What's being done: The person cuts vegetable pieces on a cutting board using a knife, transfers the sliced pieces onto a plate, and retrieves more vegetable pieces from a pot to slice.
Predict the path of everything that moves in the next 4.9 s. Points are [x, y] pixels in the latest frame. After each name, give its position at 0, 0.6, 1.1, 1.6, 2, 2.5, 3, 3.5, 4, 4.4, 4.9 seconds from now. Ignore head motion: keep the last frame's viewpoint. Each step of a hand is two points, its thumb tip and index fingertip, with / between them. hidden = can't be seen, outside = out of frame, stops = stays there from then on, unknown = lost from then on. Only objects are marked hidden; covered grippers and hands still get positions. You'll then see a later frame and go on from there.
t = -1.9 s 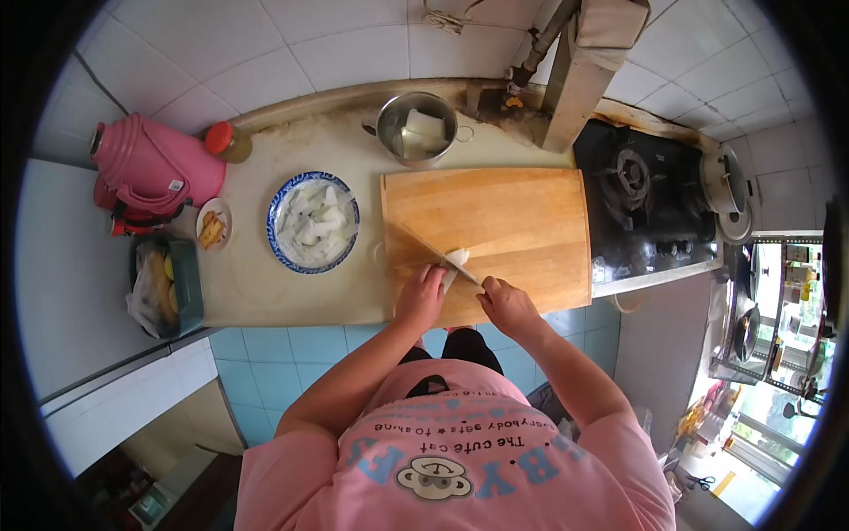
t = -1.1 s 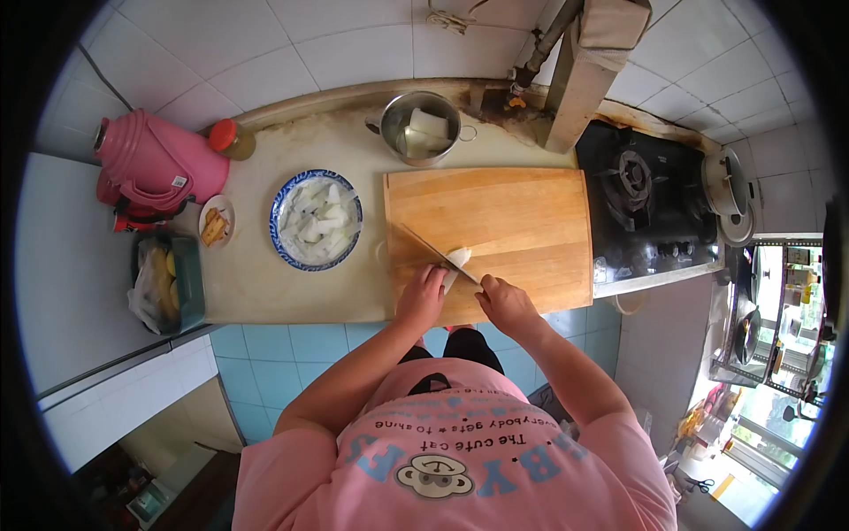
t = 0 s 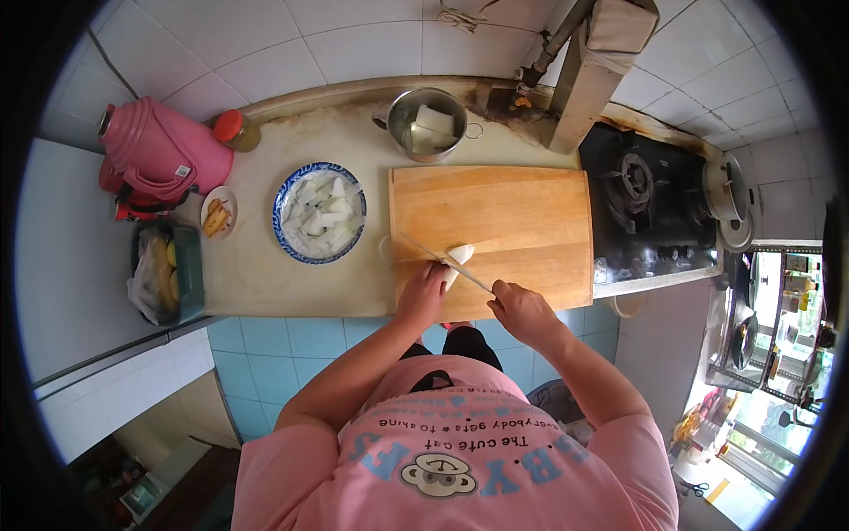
steel cleaver: [456, 267] [447, 257] [445, 265] [447, 267] [440, 261] [445, 270] [436, 258] [440, 270] stops
right hand: [492, 303]/[503, 297] [481, 294]/[491, 286] [480, 296]/[489, 291] [485, 302]/[498, 297] [474, 294]/[484, 289] [484, 305]/[496, 299] [471, 295]/[480, 289] [476, 305]/[486, 299] [475, 304]/[487, 297] [469, 302]/[478, 296] [475, 310]/[486, 304]

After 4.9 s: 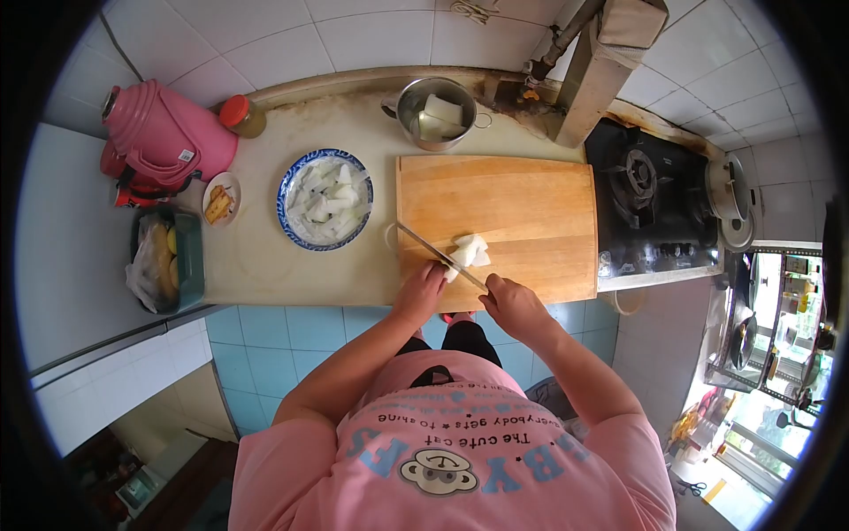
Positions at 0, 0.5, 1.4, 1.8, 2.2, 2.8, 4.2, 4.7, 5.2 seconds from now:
steel cleaver: [447, 259] [438, 255] [433, 251] [466, 239] [461, 254] [451, 256] [456, 266] [448, 260] [442, 255]
right hand: [483, 298]/[494, 292] [469, 287]/[476, 279] [467, 288]/[476, 280] [494, 283]/[506, 278] [493, 298]/[506, 293] [481, 292]/[490, 286] [490, 295]/[498, 289] [490, 295]/[500, 288] [482, 291]/[493, 284]

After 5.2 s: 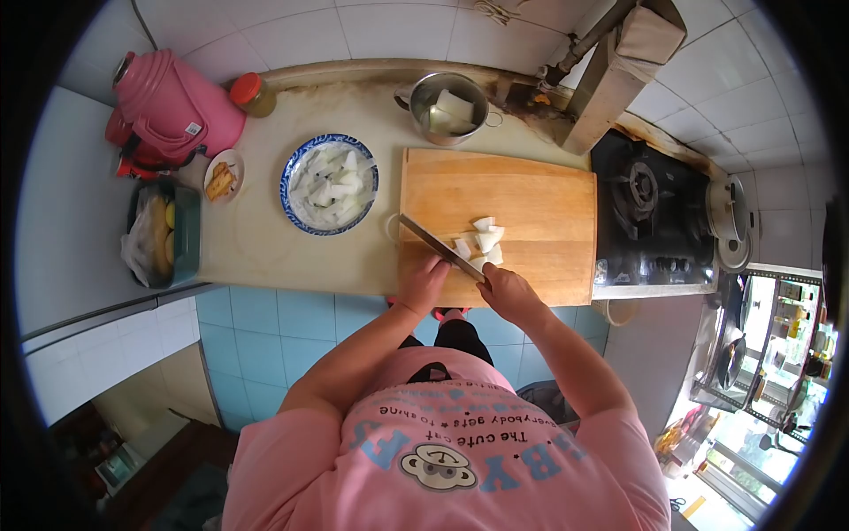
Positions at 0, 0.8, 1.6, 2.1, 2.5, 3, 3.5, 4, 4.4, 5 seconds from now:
steel cleaver: [443, 248] [445, 253] [446, 245] [327, 240] [319, 225] [332, 233] [530, 258] [537, 259] [515, 258] [488, 267]
pile of white vegetable slices: [486, 243] [486, 243] [486, 243] [486, 243] [486, 243] [486, 243] [486, 243] [486, 243] [477, 248] [463, 248]
left hand: [443, 270]/[447, 265] [443, 271]/[449, 263] [360, 233]/[359, 222] [346, 227]/[353, 217] [341, 201]/[350, 194] [308, 151]/[309, 142] [423, 222]/[425, 202] [461, 262]/[454, 232] [472, 279]/[447, 233] [467, 274]/[443, 229]
right hand: [480, 287]/[492, 282] [487, 288]/[496, 281] [498, 291]/[505, 275] [378, 242]/[370, 231] [367, 234]/[359, 222] [393, 256]/[388, 242] [536, 304]/[537, 307] [548, 291]/[548, 295] [531, 288]/[533, 291] [504, 299]/[506, 296]

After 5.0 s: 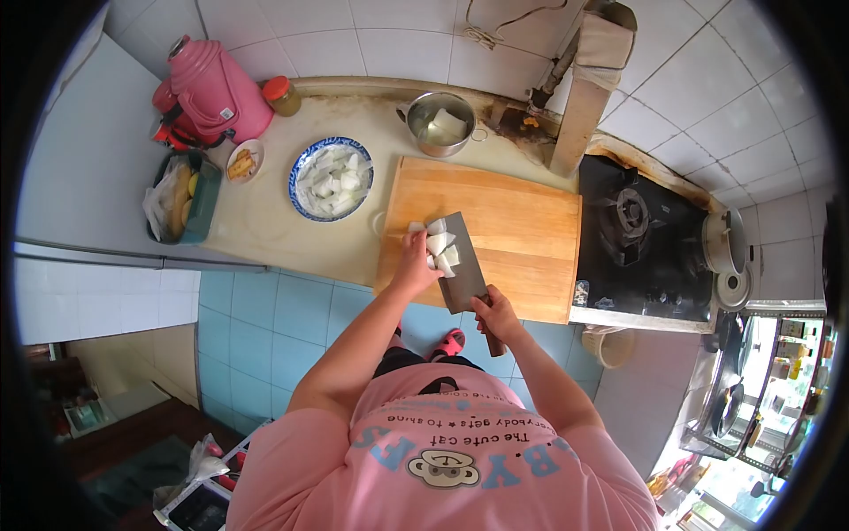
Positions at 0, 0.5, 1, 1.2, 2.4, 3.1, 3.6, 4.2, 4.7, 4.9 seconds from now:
steel cleaver: [460, 267] [462, 273] [461, 274] [469, 272] [338, 195] [481, 237] [473, 251] [465, 244] [492, 277] [499, 286]
pile of white vegetable slices: [440, 248] [440, 254] [450, 251] [458, 247] [340, 169] [336, 179] stops
left hand: [442, 273]/[423, 228] [435, 281]/[421, 239] [447, 274]/[437, 240] [456, 268]/[448, 234] [333, 173]/[331, 159] [409, 227]/[414, 213] [414, 216]/[419, 214] [368, 138]/[374, 122] [433, 136]/[447, 125] [432, 131]/[447, 122]
right hand: [472, 299]/[476, 298] [471, 308]/[476, 308] [469, 307]/[474, 307] [474, 306]/[477, 306] [339, 225]/[350, 227] [470, 285]/[479, 293] [465, 299]/[473, 305] [457, 295]/[468, 304] [465, 328]/[475, 338] [470, 334]/[479, 343]

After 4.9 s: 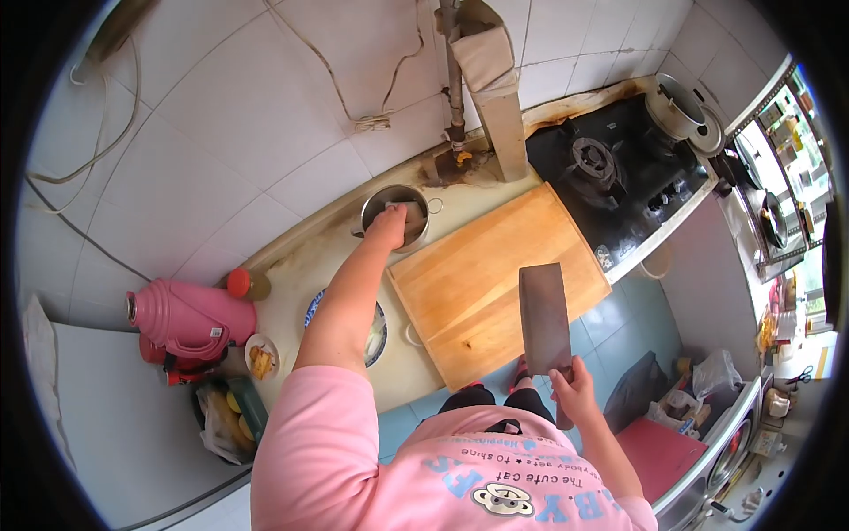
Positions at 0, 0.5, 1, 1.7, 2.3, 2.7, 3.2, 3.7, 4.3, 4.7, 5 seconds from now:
steel cleaver: [545, 320] [535, 316] [530, 312] [521, 301] [501, 315] [495, 317] [479, 312] [489, 318] [485, 316] [471, 319] [475, 318]
white vegetable block: [405, 212] [406, 217] [400, 237] [475, 325] [489, 327] [486, 323] [485, 319] [486, 323] stops
left hand: [394, 231]/[400, 213] [397, 237]/[393, 213] [384, 237]/[386, 226] [472, 338]/[460, 331] [493, 341]/[492, 320] [490, 337]/[488, 317] [489, 338]/[489, 322] [489, 339]/[488, 320] [493, 344]/[487, 322] stops
right hand: [550, 372]/[562, 373] [545, 367]/[554, 370] [542, 362]/[552, 365] [549, 338]/[560, 332] [548, 331]/[542, 317] [543, 332]/[537, 318] [522, 324]/[521, 316] [533, 326]/[532, 317] [524, 325]/[521, 315] stops

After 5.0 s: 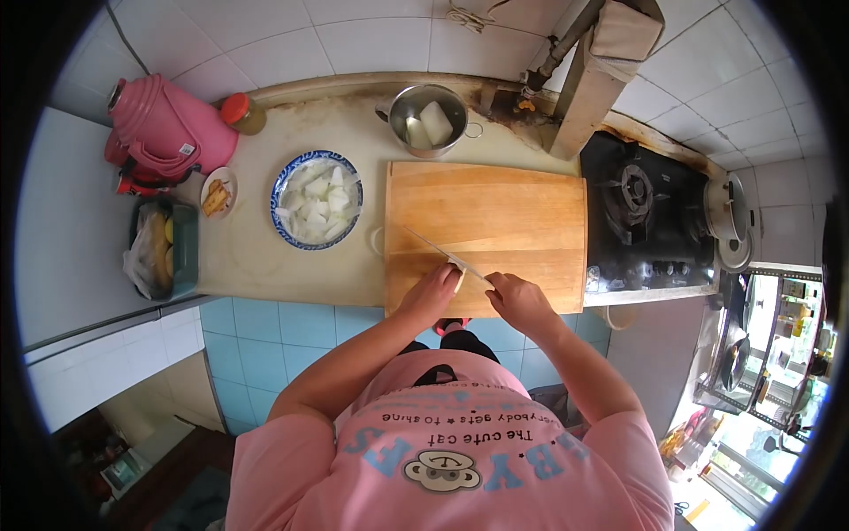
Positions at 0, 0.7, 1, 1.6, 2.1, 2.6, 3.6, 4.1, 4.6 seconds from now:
steel cleaver: [454, 259] [453, 255] [457, 265] [449, 259] [441, 258] [453, 265] [453, 267] [444, 258] [365, 245]
white vegetable block: [458, 273] [459, 271] [458, 275] [457, 276] [455, 280] [456, 279] [455, 282] [453, 285] [429, 291]
left hand: [452, 295]/[459, 271] [453, 296]/[457, 275] [453, 296]/[456, 273] [452, 295]/[455, 276] [452, 295]/[456, 276] [451, 297]/[453, 278] [451, 293]/[453, 280] [452, 296]/[454, 280] [276, 245]/[262, 231]
right hand: [491, 292]/[494, 282] [488, 290]/[492, 282] [496, 298]/[501, 290] [491, 295]/[497, 287] [480, 290]/[487, 284] [496, 300]/[503, 294] [496, 301]/[505, 297] [481, 293]/[489, 288] [434, 270]/[429, 253]

